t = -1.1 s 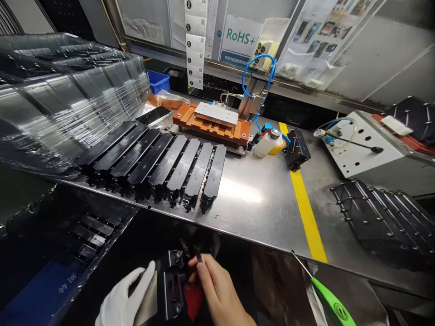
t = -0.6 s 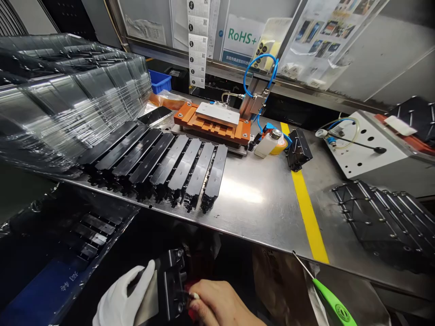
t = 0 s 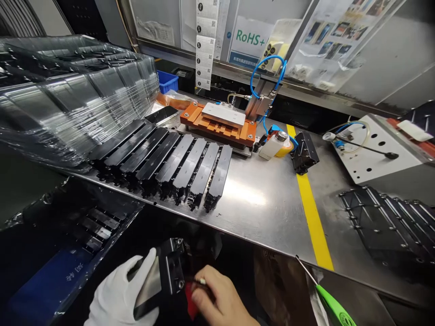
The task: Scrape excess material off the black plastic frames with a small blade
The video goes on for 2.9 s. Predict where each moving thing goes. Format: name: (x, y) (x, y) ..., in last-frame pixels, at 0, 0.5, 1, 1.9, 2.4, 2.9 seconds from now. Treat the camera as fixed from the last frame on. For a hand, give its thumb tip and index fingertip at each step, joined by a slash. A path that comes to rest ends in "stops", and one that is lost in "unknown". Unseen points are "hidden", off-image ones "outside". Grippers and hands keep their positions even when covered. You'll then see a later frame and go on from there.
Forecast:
black plastic frame with gray panel: (158, 281) (135, 278) (132, 280) (125, 280) stops
small scraping blade: (202, 282) (195, 298) (199, 306) (206, 267) (202, 265) (199, 281)
left hand: (145, 286)/(150, 251) (139, 271)/(164, 246) (132, 276)/(164, 248) (137, 282)/(163, 252) (131, 288)/(165, 257) (133, 292)/(159, 258)
right hand: (191, 292)/(196, 299) (186, 277)/(181, 295) (195, 266)/(172, 293) (198, 273)/(191, 258) (195, 272)/(190, 257) (196, 278)/(187, 287)

